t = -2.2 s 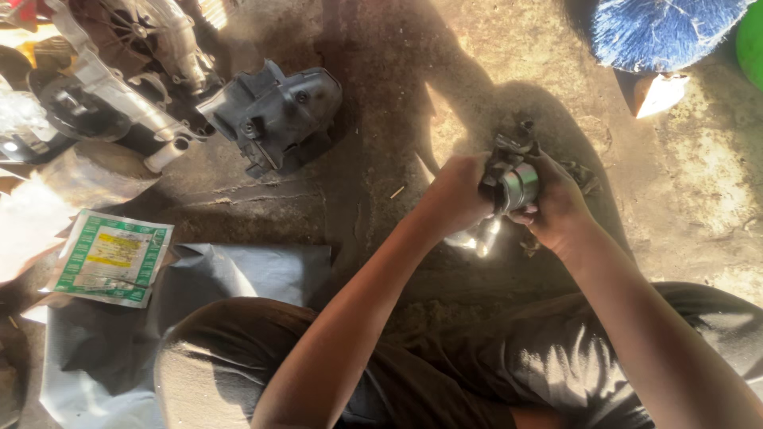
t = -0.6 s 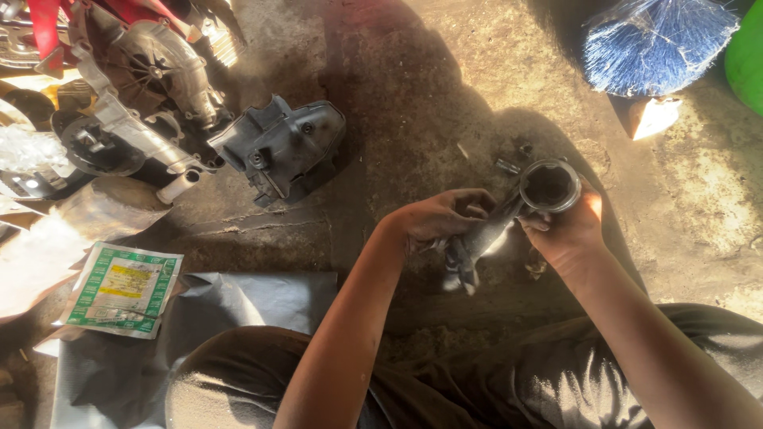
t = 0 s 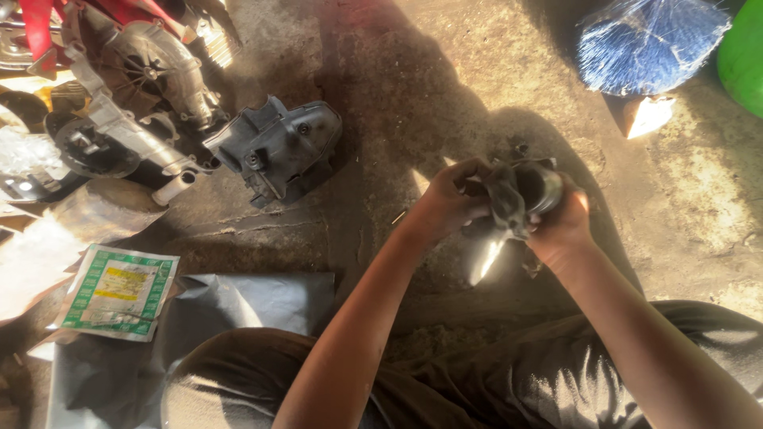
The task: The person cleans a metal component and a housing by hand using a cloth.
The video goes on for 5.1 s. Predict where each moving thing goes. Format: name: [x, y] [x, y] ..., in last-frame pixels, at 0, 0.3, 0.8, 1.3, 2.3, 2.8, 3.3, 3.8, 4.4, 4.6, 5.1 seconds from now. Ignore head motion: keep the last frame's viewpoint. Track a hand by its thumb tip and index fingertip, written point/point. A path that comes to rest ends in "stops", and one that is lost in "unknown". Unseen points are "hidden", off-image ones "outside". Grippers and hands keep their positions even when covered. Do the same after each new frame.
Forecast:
stepped cylindrical metal component: [536, 188] [515, 200] [512, 201] [489, 209] [489, 209] [477, 197] [458, 201] [476, 200] [474, 199] [474, 194] [456, 191]
dirty gray spotted cloth: [501, 207] [486, 221] [478, 221] [485, 181] [468, 209] [474, 199] [464, 198] [486, 186] [481, 176] [476, 172] [482, 180]
left hand: [497, 204]/[497, 184] [479, 217]/[490, 207] [487, 221]/[490, 207] [451, 213]/[475, 191] [468, 203]/[482, 196] [455, 202]/[468, 192] [450, 193]/[458, 197] [456, 204]/[477, 182] [458, 196]/[459, 186] [458, 187]/[456, 180] [450, 190]/[465, 174]
right hand: [560, 190]/[527, 181] [535, 175]/[520, 174] [535, 169]/[521, 171] [540, 154]/[535, 157] [505, 185]/[495, 179] [512, 184]/[507, 176] [504, 191]/[495, 186] [524, 175]/[517, 170] [519, 178]/[511, 173] [514, 183]/[507, 177] [524, 184]/[514, 176]

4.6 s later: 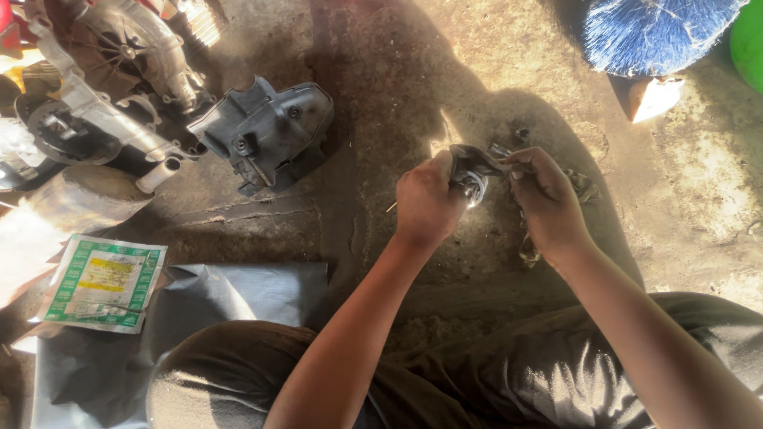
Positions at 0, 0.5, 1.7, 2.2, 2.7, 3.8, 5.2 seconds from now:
stepped cylindrical metal component: [470, 187] [452, 184] [467, 190] [477, 202] [479, 207] [487, 195] [468, 187]
dirty gray spotted cloth: [472, 164] [478, 173] [479, 172] [486, 177] [486, 179] [504, 160] [462, 200]
left hand: [454, 179]/[452, 173] [445, 183]/[461, 166] [446, 183]/[451, 182] [468, 192]/[465, 185] [465, 205]/[461, 189] [457, 198]/[460, 185] [442, 187]/[450, 201]
right hand: [511, 177]/[504, 170] [521, 177]/[511, 169] [496, 196]/[494, 173] [488, 192]/[485, 175] [491, 200]/[482, 180] [560, 142]/[552, 136] [502, 176]/[504, 171]

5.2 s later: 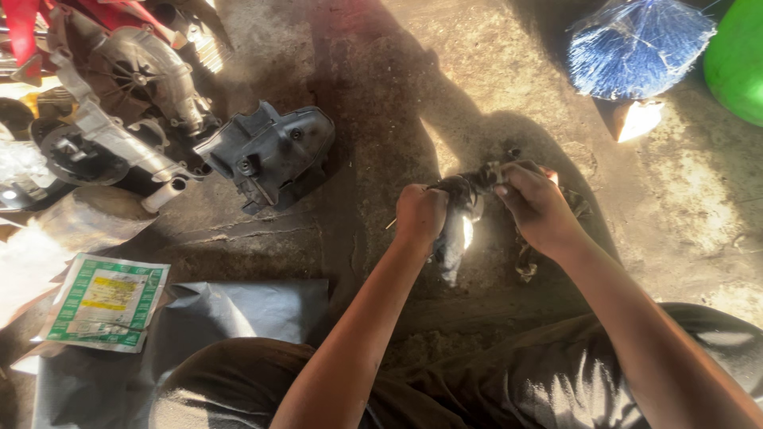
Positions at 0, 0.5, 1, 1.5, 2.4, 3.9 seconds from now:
stepped cylindrical metal component: [465, 200] [468, 203] [490, 208] [512, 204] [516, 189] [537, 190]
dirty gray spotted cloth: [459, 212] [461, 217] [479, 204] [468, 212] [472, 197] [504, 209]
left hand: [439, 201]/[447, 214] [442, 196]/[451, 203] [463, 199]/[476, 200] [475, 201]/[488, 191] [473, 193]/[481, 177] [503, 209]/[501, 177]
right hand: [497, 188]/[498, 184] [485, 197]/[486, 192] [531, 165]/[524, 165] [528, 166]/[514, 178] [563, 172]/[525, 177] [557, 168]/[509, 180]

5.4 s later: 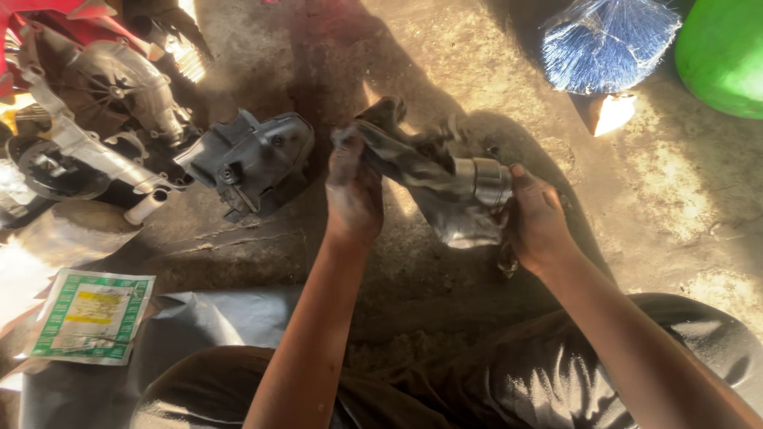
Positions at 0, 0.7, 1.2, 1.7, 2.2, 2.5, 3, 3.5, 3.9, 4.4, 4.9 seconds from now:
stepped cylindrical metal component: [485, 181] [489, 175] [481, 177] [491, 184] [476, 187] [459, 203] [476, 193] [473, 202] [478, 202] hidden hidden
dirty gray spotted cloth: [427, 176] [432, 181] [444, 200] [447, 219] [448, 216] [432, 245] [453, 195] [459, 203] [458, 209] [441, 211] [456, 225]
left hand: [350, 140]/[385, 120] [443, 199]/[443, 138] [456, 189]/[465, 156] [467, 191]/[467, 176] [444, 176]/[453, 173] [431, 171]/[448, 174] [477, 221]/[463, 156] [476, 236]/[467, 174] [480, 231]/[473, 205] [454, 180]/[444, 174] [443, 172]/[462, 187]
right hand: [520, 169]/[487, 173] [533, 162]/[487, 162] [517, 164]/[492, 178] [519, 168]/[496, 187] [498, 174]/[481, 187] [475, 192]/[473, 198] [493, 183]/[485, 197] [485, 195]/[483, 204] [497, 185]/[479, 197] [470, 207]/[472, 195] [482, 194]/[480, 182]

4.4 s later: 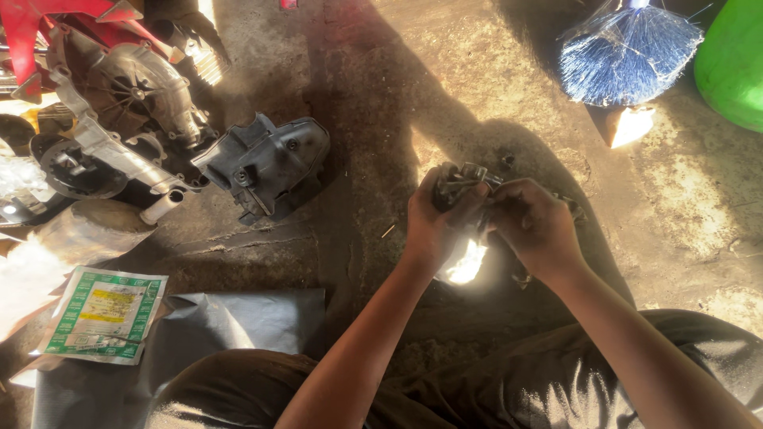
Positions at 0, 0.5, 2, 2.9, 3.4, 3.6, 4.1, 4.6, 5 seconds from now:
dirty gray spotted cloth: [465, 220] [478, 235] [492, 185] [489, 217] [490, 208] [501, 214] [505, 209] [487, 205] [465, 188]
left hand: [481, 189]/[469, 183] [469, 181]/[486, 197] [483, 231]/[495, 177] [486, 272]/[494, 189] [484, 268]/[479, 175] [480, 265]/[491, 195] [497, 236]/[521, 214] [485, 238]/[480, 172] [483, 218]/[456, 165]
right hand: [494, 216]/[496, 204] [505, 204]/[503, 192] [499, 206]/[499, 152] [506, 234]/[515, 170] [496, 231]/[493, 187] [504, 225]/[502, 182] [502, 227]/[506, 225] [493, 234]/[505, 182] [497, 225]/[501, 220]

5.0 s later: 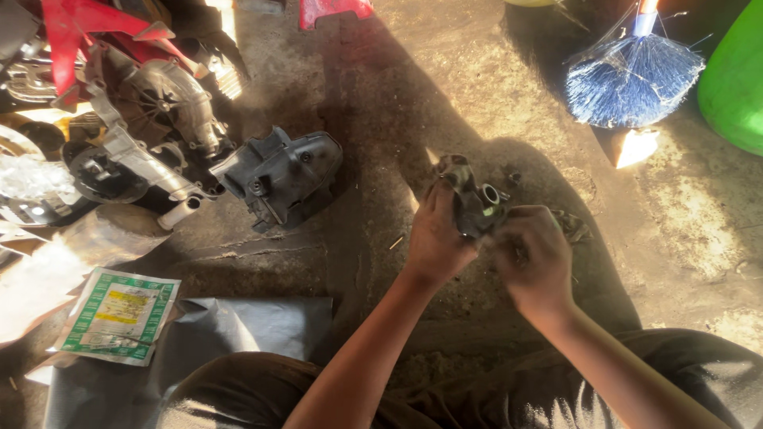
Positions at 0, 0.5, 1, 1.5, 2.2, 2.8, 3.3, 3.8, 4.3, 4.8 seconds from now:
stepped cylindrical metal component: [486, 199] [472, 196] [475, 196] [465, 194] [473, 199] [471, 196] [471, 198] [464, 210] stops
dirty gray spotted cloth: [465, 200] [454, 222] [442, 210] [440, 218] [448, 216] [445, 216] [447, 219] [450, 230] stops
left hand: [482, 229]/[456, 178] [426, 179]/[469, 196] [458, 210]/[472, 207] [470, 209]/[466, 206] [474, 217]/[473, 217] [475, 217]/[472, 210] [479, 226]/[471, 215] [465, 230]/[463, 220] [458, 229]/[463, 226] [464, 233]/[468, 225]
right hand: [495, 236]/[498, 231] [459, 279]/[464, 268] [470, 258]/[462, 255] [501, 214]/[487, 205] [491, 215]/[480, 203] [496, 217]/[494, 209] [495, 212]/[486, 212] [506, 222]/[489, 217] stops

